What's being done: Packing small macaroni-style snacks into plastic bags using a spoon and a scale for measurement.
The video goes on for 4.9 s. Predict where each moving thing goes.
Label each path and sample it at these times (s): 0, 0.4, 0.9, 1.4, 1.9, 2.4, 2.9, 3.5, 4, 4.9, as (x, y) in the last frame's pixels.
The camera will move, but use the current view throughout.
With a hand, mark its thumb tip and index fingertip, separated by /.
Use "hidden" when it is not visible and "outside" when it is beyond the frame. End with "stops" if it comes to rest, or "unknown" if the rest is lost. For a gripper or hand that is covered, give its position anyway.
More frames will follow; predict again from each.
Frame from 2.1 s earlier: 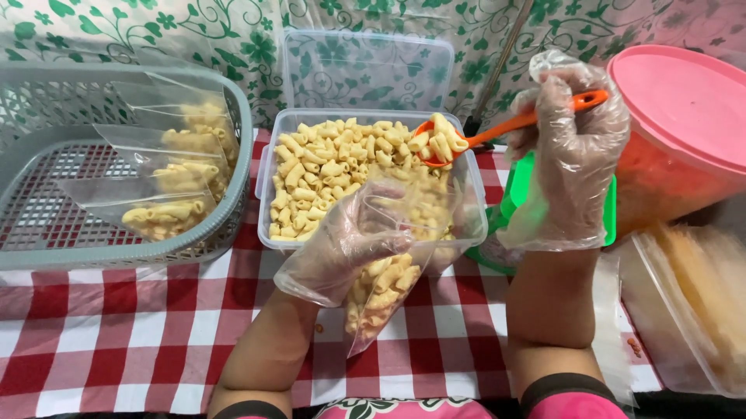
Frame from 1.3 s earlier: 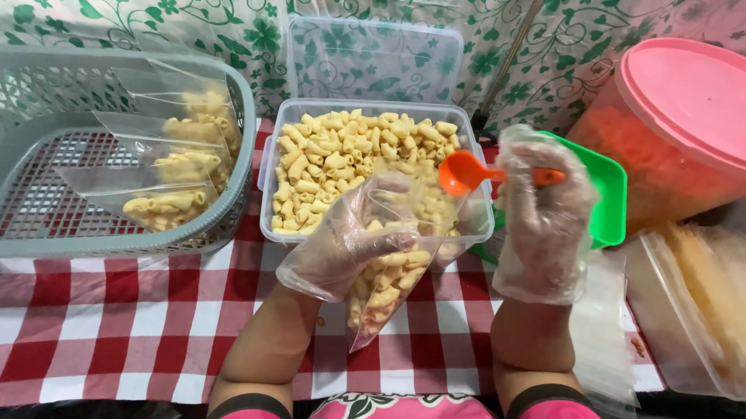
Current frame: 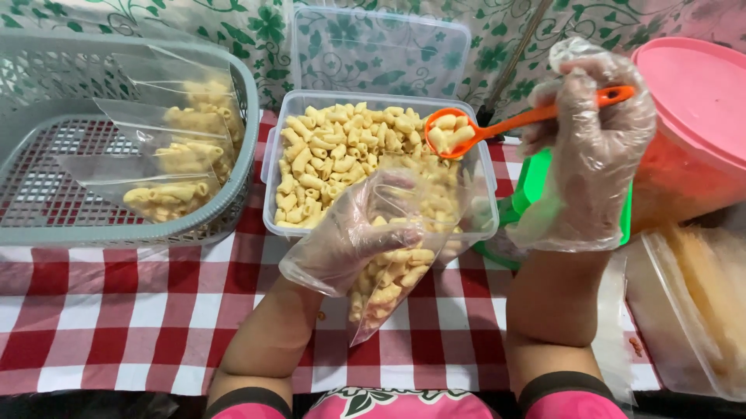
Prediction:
orange plastic spoon: (513, 122) (464, 174) (456, 211) stops
clear zip bag of macaroni snacks: (394, 258) (394, 258) (398, 251) (440, 254) (460, 307) (498, 301) (624, 241) (630, 197) stops
left hand: (416, 235)/(416, 188) (417, 234)/(417, 187) (421, 241)/(416, 186) (445, 221)/(497, 224) (492, 374)/(478, 285) (544, 297)/(533, 277) (547, 264)/(534, 206) (503, 300)/(506, 275) (473, 296)/(470, 289) (473, 299)/(472, 292)
right hand: (575, 75)/(564, 75) (492, 196)/(496, 196) (486, 181)/(486, 165) (480, 273)/(492, 263) (510, 340)/(509, 316) (579, 298)/(624, 232) outside/(727, 206) (688, 203)/outside (487, 289)/(491, 282) (665, 271)/(682, 268)

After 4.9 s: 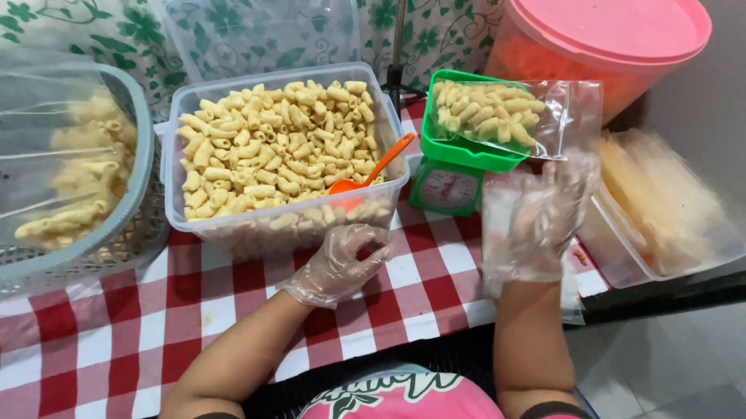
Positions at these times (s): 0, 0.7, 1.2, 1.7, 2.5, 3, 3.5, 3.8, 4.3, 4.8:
clear zip bag of macaroni snacks: (511, 115) (583, 83) (361, 269) (349, 262) (365, 236) (359, 243) stops
left hand: (391, 245)/(391, 240) (360, 272)/(359, 267) (341, 284)/(326, 228) (346, 242)/(336, 233) (368, 219)/(361, 218) (360, 223)/(365, 219) (359, 222)/(361, 219) (346, 221)/(364, 224) (362, 225)/(361, 221) (361, 227)/(363, 222)
right hand: (558, 172)/(576, 166) (712, 161)/(727, 63) (392, 220)/(372, 197) (358, 248)/(369, 182) (416, 228)/(461, 164) (370, 230)/(387, 213) stops

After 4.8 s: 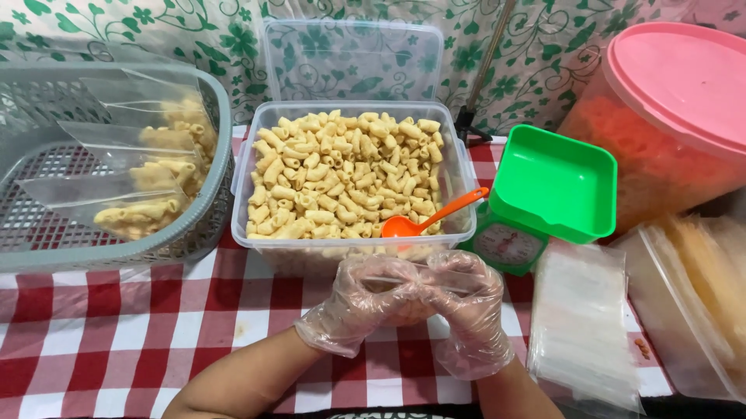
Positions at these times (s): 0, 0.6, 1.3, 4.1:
clear zip bag of macaroni snacks: (408, 303) (414, 296) (417, 299) (17, 102)
left hand: (419, 291)/(420, 283) (406, 279)/(404, 276) (399, 276)/(397, 275) outside
right hand: (418, 288)/(439, 274) (437, 288)/(454, 275) (461, 281)/(477, 271) (65, 47)/(90, 58)

